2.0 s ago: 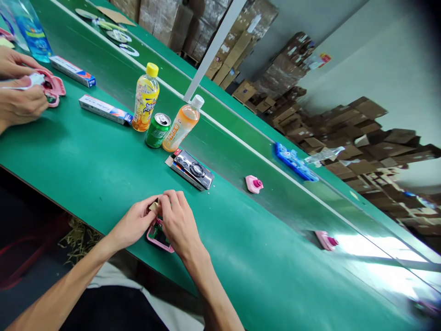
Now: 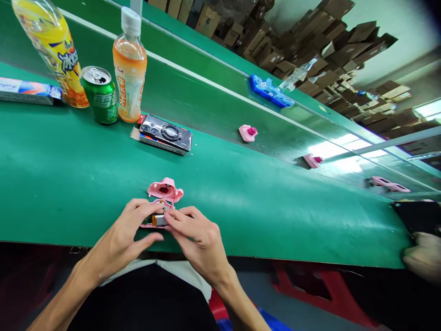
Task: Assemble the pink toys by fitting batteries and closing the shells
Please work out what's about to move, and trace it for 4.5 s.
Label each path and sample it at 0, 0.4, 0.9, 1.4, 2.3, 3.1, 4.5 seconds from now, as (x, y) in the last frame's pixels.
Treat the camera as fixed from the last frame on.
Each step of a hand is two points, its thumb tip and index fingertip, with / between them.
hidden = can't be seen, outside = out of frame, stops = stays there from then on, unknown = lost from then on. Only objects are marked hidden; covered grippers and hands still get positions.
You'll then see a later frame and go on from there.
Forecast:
pink toy camera shell: (161, 206) (161, 206) (158, 204) (158, 203) (159, 200) (148, 178) (169, 162)
left hand: (157, 229)/(164, 205) (151, 211)/(157, 212) (151, 208)/(153, 206) (152, 226)/(161, 211) (152, 225)/(153, 221) (129, 179)/(143, 160) (177, 167)/(170, 145)
right hand: (170, 223)/(158, 215) (172, 224)/(161, 216) (170, 219)/(160, 217) (170, 227)/(162, 210) (173, 166)/(178, 185) (169, 187)/(148, 180) (198, 178)/(189, 175)

